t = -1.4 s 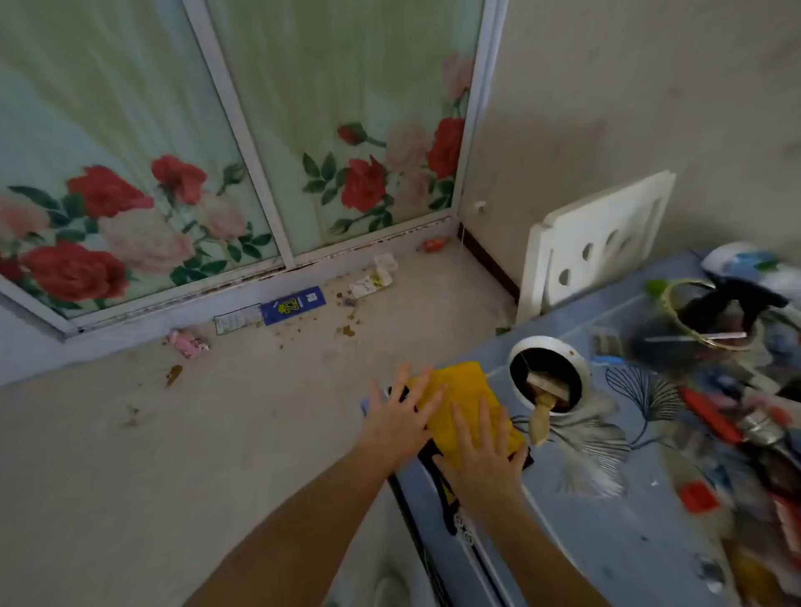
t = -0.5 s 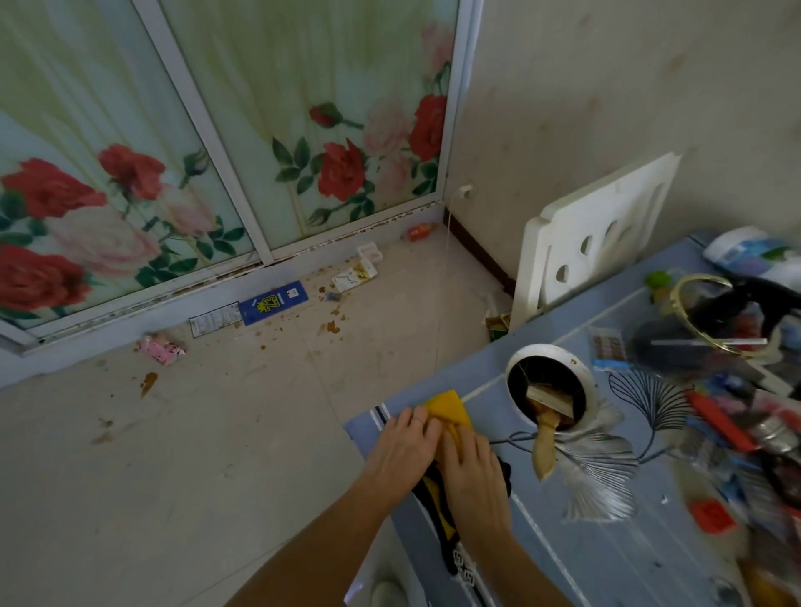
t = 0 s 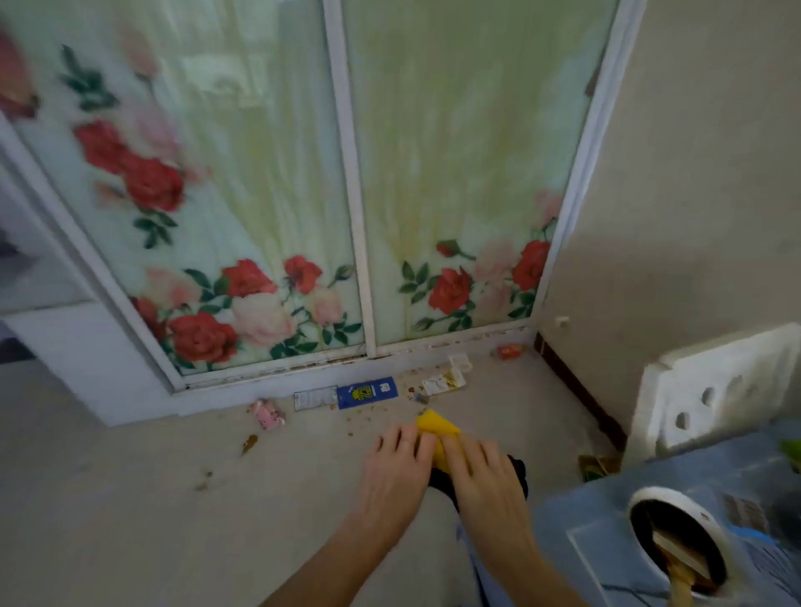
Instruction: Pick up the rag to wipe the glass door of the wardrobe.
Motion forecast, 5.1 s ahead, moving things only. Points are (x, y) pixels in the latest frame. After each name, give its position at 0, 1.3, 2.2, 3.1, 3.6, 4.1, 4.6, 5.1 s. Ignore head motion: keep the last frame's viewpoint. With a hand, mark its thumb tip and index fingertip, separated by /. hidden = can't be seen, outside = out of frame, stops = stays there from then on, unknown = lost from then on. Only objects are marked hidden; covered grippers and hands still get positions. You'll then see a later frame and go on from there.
yellow rag with black trim: (446, 451) outside outside outside outside outside outside outside
left hand: (415, 474)/(421, 451) outside outside outside outside outside outside outside
right hand: (448, 492)/(447, 440) (0, 152)/outside outside/(0, 24) outside outside outside outside outside

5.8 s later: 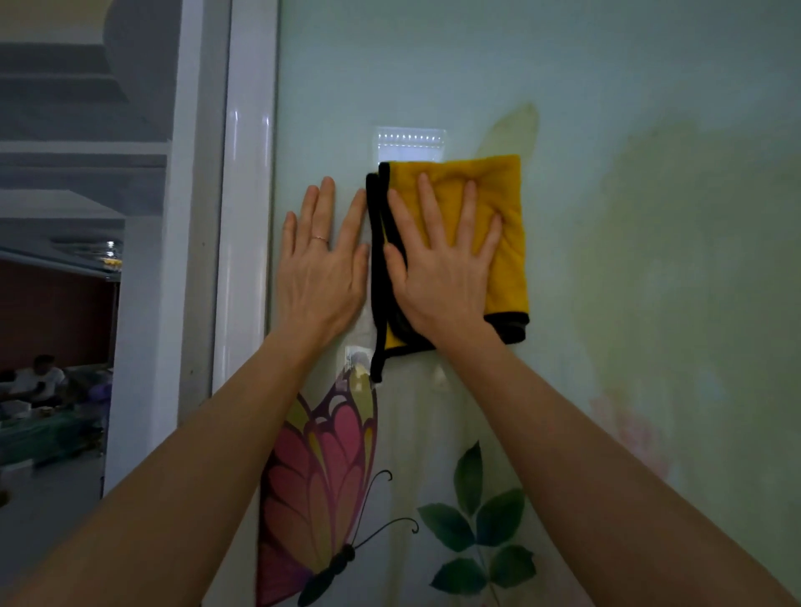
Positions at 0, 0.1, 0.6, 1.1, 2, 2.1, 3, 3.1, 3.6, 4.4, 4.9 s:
yellow rag with black trim: (448, 254) (473, 241) (460, 232) (482, 211) (554, 187) (577, 210) (482, 314) (474, 299) (453, 371) (342, 410) (468, 387)
left hand: (360, 240)/(353, 191) (359, 236)/(352, 191) (366, 197)/(368, 148) (392, 179)/(397, 130) (394, 179)/(396, 130) (395, 179)/(397, 131) (386, 185)/(397, 143) (380, 196)/(393, 154) (363, 224)/(374, 184) (329, 241)/(357, 199) (328, 242)/(356, 195)
right hand: (390, 239)/(401, 192) (420, 226)/(435, 178) (408, 213)/(414, 169) (427, 191)/(437, 151) (497, 171)/(523, 122) (524, 185)/(558, 144) (425, 291)/(443, 240) (417, 278)/(432, 227) (398, 347)/(412, 296) (285, 396)/(299, 346) (398, 374)/(415, 317)

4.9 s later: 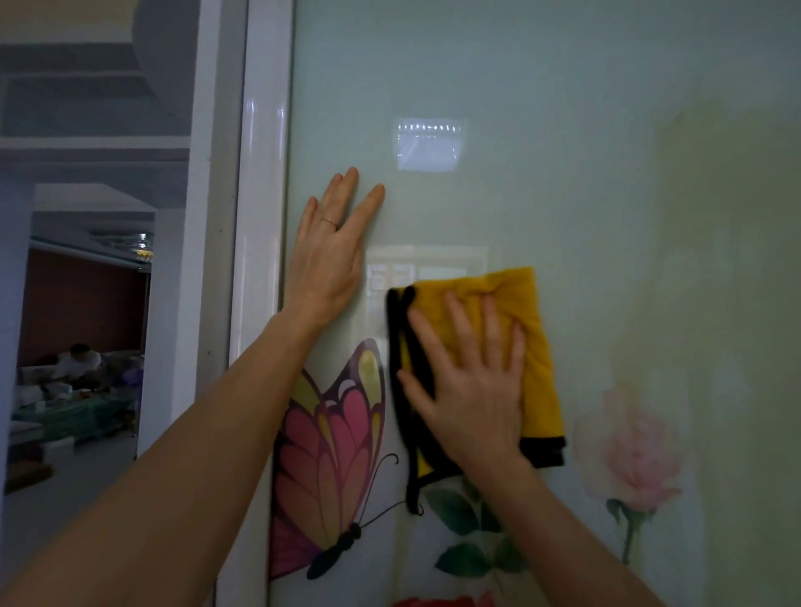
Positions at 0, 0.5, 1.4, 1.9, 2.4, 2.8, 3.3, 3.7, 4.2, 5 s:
yellow rag with black trim: (476, 375) (487, 380) (531, 272) (592, 317) (637, 330) (662, 280) (653, 278) (609, 318) (633, 363) (656, 305)
left hand: (340, 231)/(368, 184) (391, 234)/(379, 186) (402, 239)/(384, 184) (421, 240)/(390, 187) (508, 251)/(488, 202) (510, 250)/(489, 203) (503, 252)/(482, 203) (504, 250)/(483, 203) (505, 253)/(485, 204) (522, 262)/(504, 206)
right hand: (406, 362)/(424, 305) (426, 352)/(445, 301) (467, 258)/(479, 207) (535, 287)/(566, 239) (588, 294)/(622, 248) (612, 254)/(639, 206) (604, 253)/(621, 212) (551, 295)/(561, 245) (551, 342)/(586, 285) (586, 290)/(603, 237)

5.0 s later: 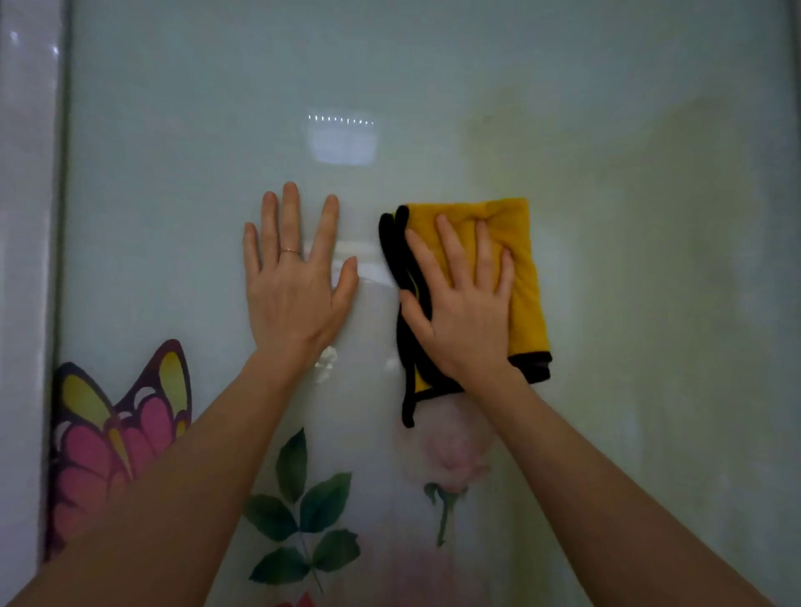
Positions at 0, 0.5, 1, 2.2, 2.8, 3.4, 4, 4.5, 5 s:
yellow rag with black trim: (467, 295) (480, 344) (530, 311) (536, 237) (577, 178) (591, 168) (592, 179) (580, 243) (523, 323)
left hand: (344, 254)/(322, 197) (345, 252)/(322, 196) (376, 251)/(371, 195) (413, 223)/(401, 172) (436, 195)/(418, 142) stops
right hand: (407, 281)/(420, 230) (426, 317)/(446, 270) (482, 282)/(506, 238) (491, 208)/(502, 168) (534, 146)/(557, 117) (548, 135)/(582, 97) (550, 151)/(574, 112) (537, 217)/(560, 174) (469, 308)/(476, 256)

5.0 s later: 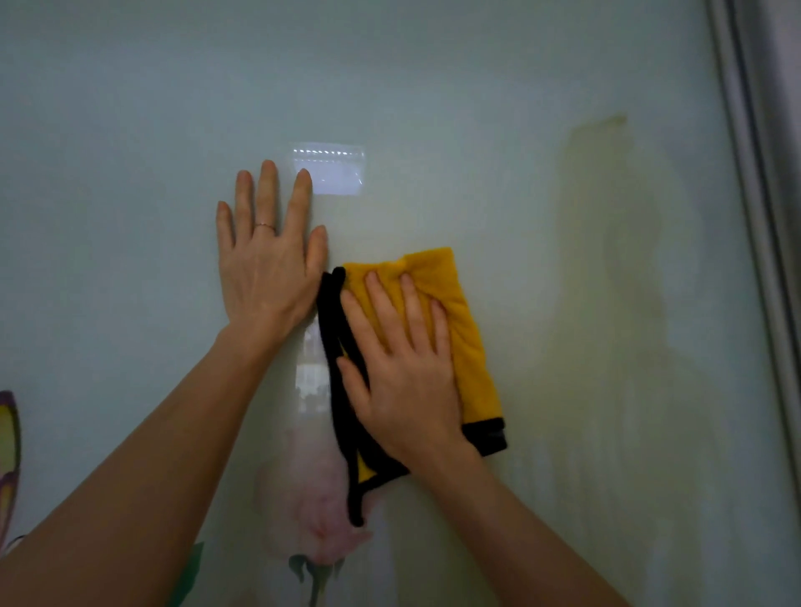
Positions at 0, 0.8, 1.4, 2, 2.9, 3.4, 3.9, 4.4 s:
yellow rag with black trim: (411, 363) (541, 343) (500, 292) (527, 346) (619, 284) (611, 238) (603, 205) (582, 179)
left hand: (313, 227)/(291, 174) (331, 234)/(296, 174) (333, 233)/(308, 175) (386, 249)/(356, 191) (489, 217)/(474, 170) (488, 219)/(471, 171) (488, 218)/(473, 169) (512, 210)/(498, 164)
right hand: (347, 348)/(356, 289) (484, 321)/(500, 268) (441, 271)/(456, 220) (470, 315)/(494, 263) (578, 249)/(603, 208) (568, 211)/(590, 172) (546, 181)/(559, 134) (530, 153)/(546, 106)

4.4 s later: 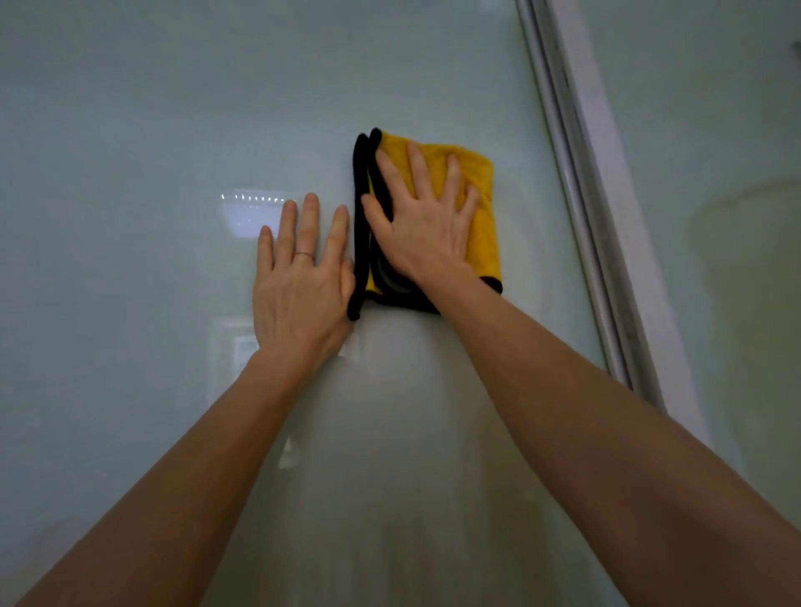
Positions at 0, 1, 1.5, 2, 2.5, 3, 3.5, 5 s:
yellow rag with black trim: (427, 224) (507, 284) (517, 329) (551, 378) (535, 402) (553, 434) (554, 496) (499, 463)
left hand: (344, 255)/(334, 210) (341, 256)/(331, 205) (345, 263)/(332, 211) (355, 292)/(335, 239) (356, 296)/(334, 242) (359, 311)/(338, 258) (365, 328)/(344, 272) (365, 328)/(344, 273)
right hand: (369, 199)/(384, 155) (453, 252)/(487, 212) (467, 293)/(498, 257) (510, 343)/(533, 301) (469, 382)/(494, 321) (484, 414)/(511, 353) (494, 467)/(512, 406) (443, 424)/(466, 370)

